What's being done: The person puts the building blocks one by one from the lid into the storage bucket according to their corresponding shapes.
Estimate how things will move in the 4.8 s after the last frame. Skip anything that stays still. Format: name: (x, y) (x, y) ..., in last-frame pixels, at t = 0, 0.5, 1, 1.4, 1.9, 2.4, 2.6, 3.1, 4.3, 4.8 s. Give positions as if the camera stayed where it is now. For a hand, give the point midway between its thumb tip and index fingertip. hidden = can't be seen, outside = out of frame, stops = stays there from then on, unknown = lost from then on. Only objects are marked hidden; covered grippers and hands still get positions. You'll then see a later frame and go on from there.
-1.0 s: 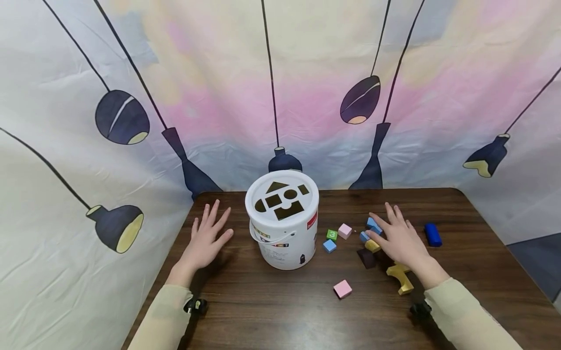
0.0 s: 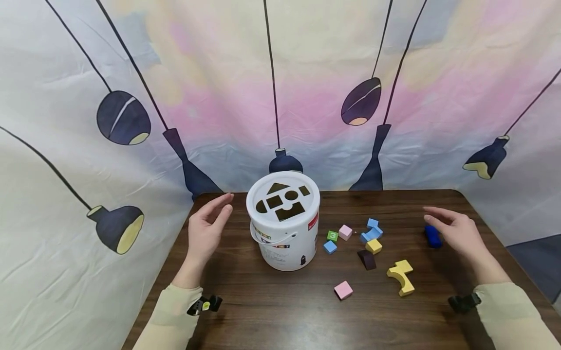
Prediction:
dark blue cylinder block: (433, 236) (433, 236) (432, 236) (433, 237) (433, 236) (434, 236) (433, 236) (430, 217) (374, 185) (324, 181)
left hand: (223, 201) (243, 199) (247, 202) stops
right hand: (419, 212) (430, 223) (427, 229) (427, 231) (427, 231) (426, 230) (427, 230) (422, 209) (369, 176) (319, 173)

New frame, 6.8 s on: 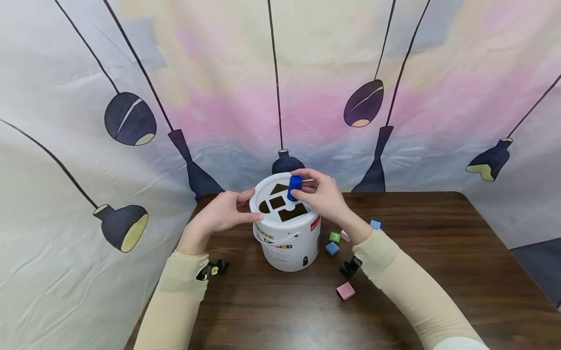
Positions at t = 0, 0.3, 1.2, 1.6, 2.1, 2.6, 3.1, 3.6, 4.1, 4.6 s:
right hand: (285, 183) (284, 185) (286, 184) (294, 185) (326, 184) (349, 198) (364, 213) (388, 239) (402, 260) (402, 268)

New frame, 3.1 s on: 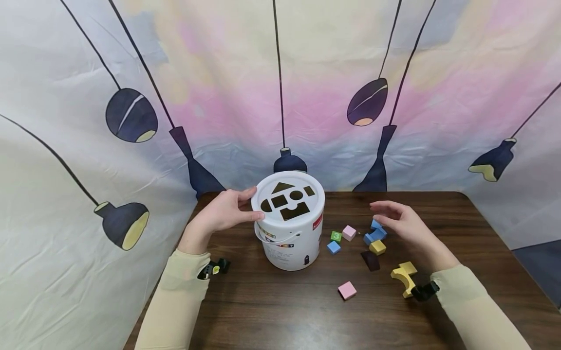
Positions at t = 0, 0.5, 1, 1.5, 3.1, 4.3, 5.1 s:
yellow half-round block: (408, 267) (408, 267) (408, 267) (408, 267) (412, 256) (407, 233) (400, 224)
right hand: (366, 213) (390, 239) (404, 260) (403, 268) (408, 259) (403, 230) (396, 219)

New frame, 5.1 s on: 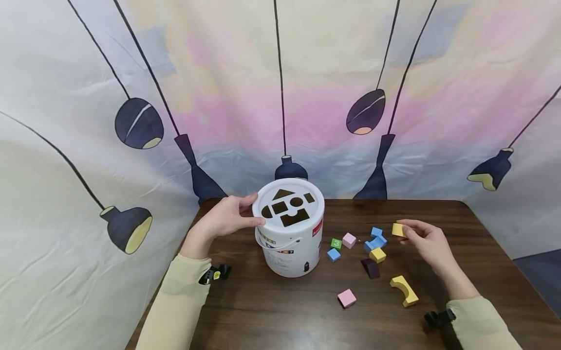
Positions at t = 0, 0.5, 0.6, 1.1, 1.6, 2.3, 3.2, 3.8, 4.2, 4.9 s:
yellow half-round block: (399, 230) (393, 223) (391, 219) (369, 209) (351, 208) (337, 201) (310, 194) (291, 199) (285, 202) (278, 204)
right hand: (396, 226) (389, 222) (386, 218) (364, 206) (346, 207) (330, 199) (303, 194) (284, 198) (278, 200) (270, 202)

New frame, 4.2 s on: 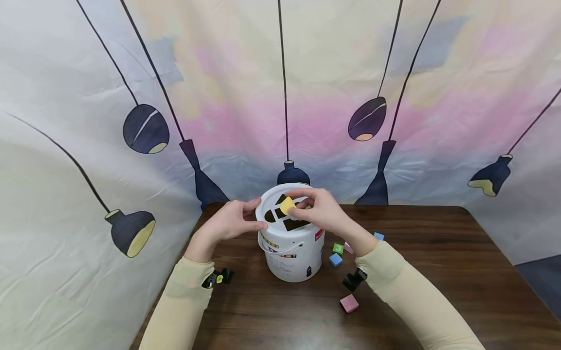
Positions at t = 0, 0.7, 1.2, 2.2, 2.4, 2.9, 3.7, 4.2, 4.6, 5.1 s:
yellow half-round block: (288, 205) (280, 208) (276, 209) (272, 211) (271, 212) hidden hidden hidden hidden hidden
right hand: (280, 204) (273, 206) (268, 207) (262, 211) (261, 211) (261, 211) (272, 202) (321, 193) (347, 204) (371, 232)

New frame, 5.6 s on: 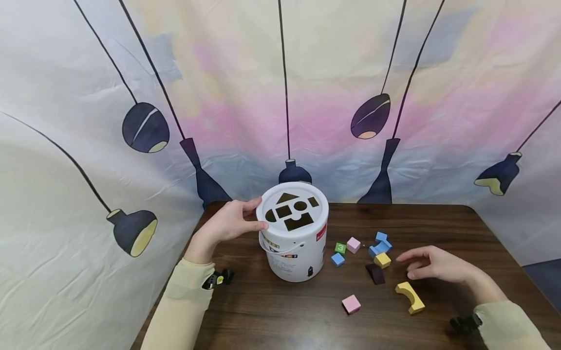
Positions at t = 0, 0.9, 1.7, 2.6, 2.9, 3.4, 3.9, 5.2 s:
yellow arch block: (411, 297) (410, 296) (410, 287) (412, 289) (410, 287) (410, 287) (410, 284) (392, 245)
right hand: (397, 268) (399, 286) (400, 277) (404, 286) (405, 284) (406, 284) (408, 281) (392, 243)

